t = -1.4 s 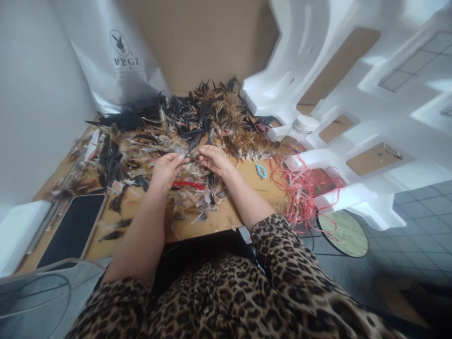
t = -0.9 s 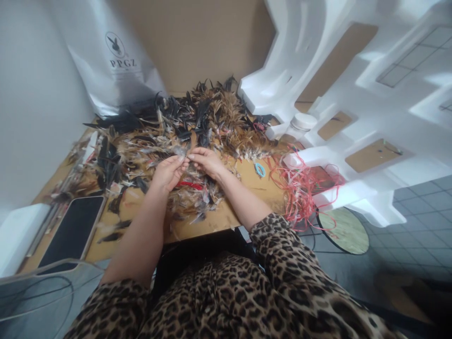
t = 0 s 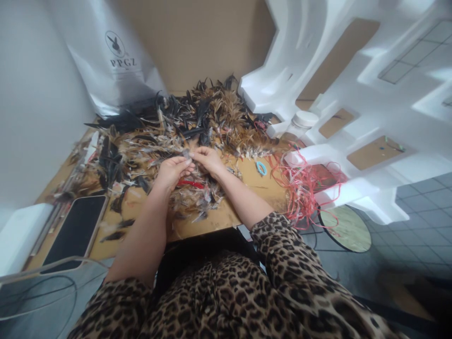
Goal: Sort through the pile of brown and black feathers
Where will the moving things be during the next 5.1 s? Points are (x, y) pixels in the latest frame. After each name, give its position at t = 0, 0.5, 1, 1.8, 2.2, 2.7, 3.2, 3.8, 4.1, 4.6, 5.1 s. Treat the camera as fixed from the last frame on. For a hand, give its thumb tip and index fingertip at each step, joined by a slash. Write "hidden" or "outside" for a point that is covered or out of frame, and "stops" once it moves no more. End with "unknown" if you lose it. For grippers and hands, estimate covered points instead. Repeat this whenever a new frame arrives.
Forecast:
bunch of brown and black feathers: (189, 149) (189, 149) (177, 146) (184, 150) (182, 148) (186, 148) (186, 148) (176, 145) stops
left hand: (193, 162)/(191, 162) (194, 163)/(193, 164) (185, 156)/(184, 158) (188, 161)/(188, 160) (188, 159)/(187, 160) (189, 160)/(188, 160) (191, 161)/(189, 163) (184, 156)/(183, 158) stops
right hand: (189, 153)/(194, 157) (188, 156)/(192, 159) (195, 164)/(201, 167) (191, 155)/(192, 156) (192, 150)/(193, 156) (190, 154)/(194, 157) (190, 154)/(190, 156) (195, 163)/(193, 164) (197, 154)/(199, 157) (197, 150)/(200, 152) (196, 150)/(198, 151)

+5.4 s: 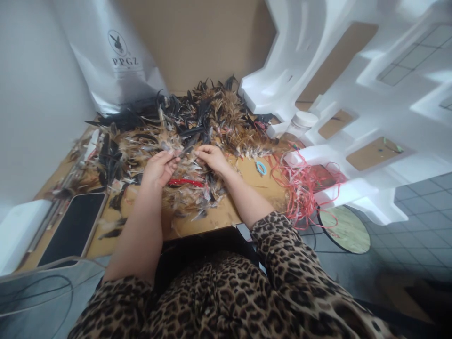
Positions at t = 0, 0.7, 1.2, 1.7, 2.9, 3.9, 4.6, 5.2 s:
bunch of brown and black feathers: (172, 142) (174, 144) (182, 144) (183, 147) (175, 145) (175, 143) (183, 149) (185, 148)
left hand: (175, 153)/(174, 154) (180, 158)/(179, 158) (188, 159)/(186, 159) (189, 161)/(189, 161) (184, 157)/(182, 158) (185, 156)/(182, 157) (189, 160)/(187, 162) (190, 162)/(188, 163)
right hand: (194, 152)/(196, 154) (194, 152)/(195, 153) (190, 152)/(192, 157) (190, 153)/(192, 156) (198, 154)/(202, 157) (205, 159)/(202, 159) (205, 156)/(202, 156) (202, 155)/(202, 154)

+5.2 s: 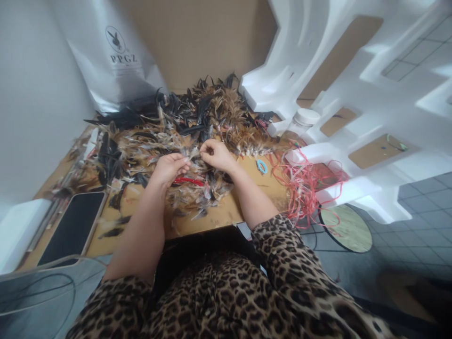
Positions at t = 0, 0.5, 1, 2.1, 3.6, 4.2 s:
right hand: (202, 154)/(202, 153) (189, 156)/(192, 157) (193, 152)/(196, 155) (203, 155)/(205, 157) (202, 150)/(198, 148) (191, 153)/(194, 156)

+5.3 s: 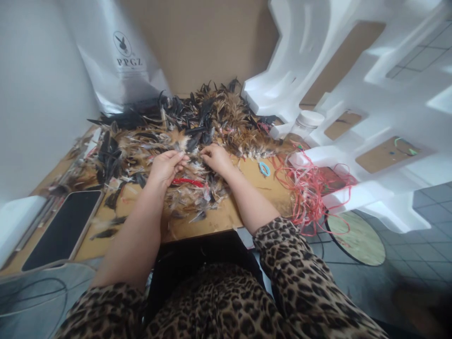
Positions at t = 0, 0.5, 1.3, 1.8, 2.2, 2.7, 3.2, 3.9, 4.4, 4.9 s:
bunch of brown and black feathers: (181, 142) (179, 142) (184, 146) (182, 143) (186, 144) (187, 146) (174, 141) (176, 144) (168, 138) (184, 147)
dark feather with pale base: (198, 151) (196, 142) (192, 144) (192, 142) hidden hidden hidden hidden hidden hidden
fluffy tan feather: hidden hidden hidden hidden hidden hidden (196, 160) (196, 151) (195, 150) (198, 154)
left hand: (186, 154)/(185, 157) (186, 154)/(185, 156) (190, 157)/(188, 156) (187, 157)/(188, 155) (191, 159)/(192, 160) (194, 160)/(194, 162) (183, 152)/(181, 155) (186, 154)/(184, 156) (178, 151)/(177, 152) (190, 163)/(190, 163)
right hand: (204, 155)/(201, 154) (202, 148)/(203, 152) (195, 144)/(197, 149) (192, 149)/(199, 154) (192, 151)/(198, 155) (190, 152)/(195, 155) (201, 168)/(199, 167) (199, 151)/(203, 155) (200, 152)/(205, 153) (202, 161)/(206, 162)

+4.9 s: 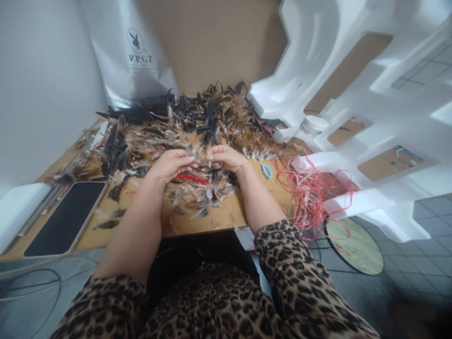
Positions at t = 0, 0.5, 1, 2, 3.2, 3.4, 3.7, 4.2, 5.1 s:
right hand: (208, 158)/(210, 160) (209, 158)/(212, 160) (208, 159)/(212, 161) (198, 147)/(203, 150) (198, 149)/(201, 149) (198, 149)/(200, 150) (199, 145)/(204, 149) (197, 148)/(197, 148) (196, 149)/(199, 152)

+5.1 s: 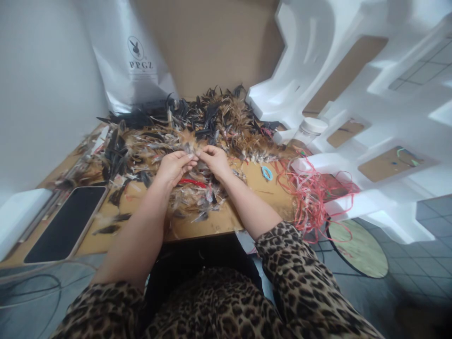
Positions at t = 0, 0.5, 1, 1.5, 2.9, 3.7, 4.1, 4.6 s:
bunch of brown and black feathers: (189, 142) (191, 142) (191, 145) (178, 138) (189, 147) stops
right hand: (196, 152)/(199, 155) (194, 153)/(197, 156) (194, 155)/(198, 159) (195, 159)/(196, 160) (197, 153)/(201, 155) (202, 163)/(202, 163) (211, 170)/(210, 171) (209, 157)/(206, 158)

